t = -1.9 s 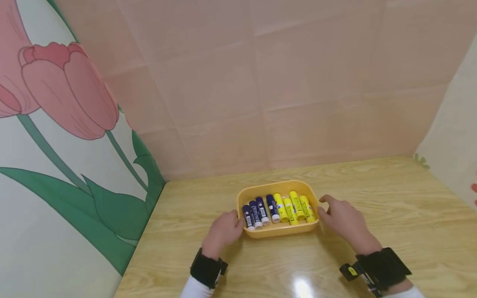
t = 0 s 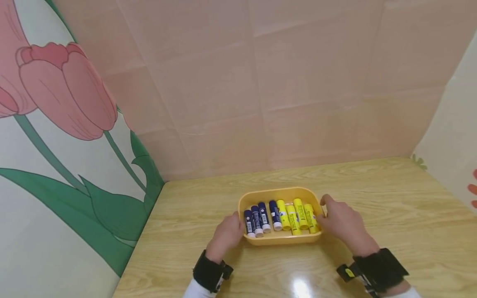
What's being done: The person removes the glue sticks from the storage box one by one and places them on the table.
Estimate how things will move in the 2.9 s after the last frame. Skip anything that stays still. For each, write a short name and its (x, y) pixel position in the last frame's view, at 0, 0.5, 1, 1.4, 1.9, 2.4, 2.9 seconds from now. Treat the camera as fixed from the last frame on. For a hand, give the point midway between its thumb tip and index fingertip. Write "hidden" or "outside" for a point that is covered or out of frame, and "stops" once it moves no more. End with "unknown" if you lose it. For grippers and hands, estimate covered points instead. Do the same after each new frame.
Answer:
right hand: (333, 211) (324, 213) (325, 219) (324, 218) (319, 215) stops

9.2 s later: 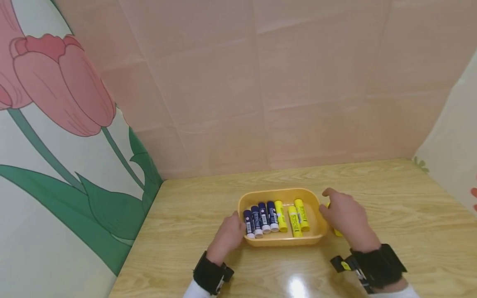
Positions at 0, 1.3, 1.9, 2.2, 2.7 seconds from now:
yellow glue stick: (302, 214) (302, 214) (296, 210) stops
right hand: (336, 202) (314, 222) (313, 223) (312, 220) (310, 214)

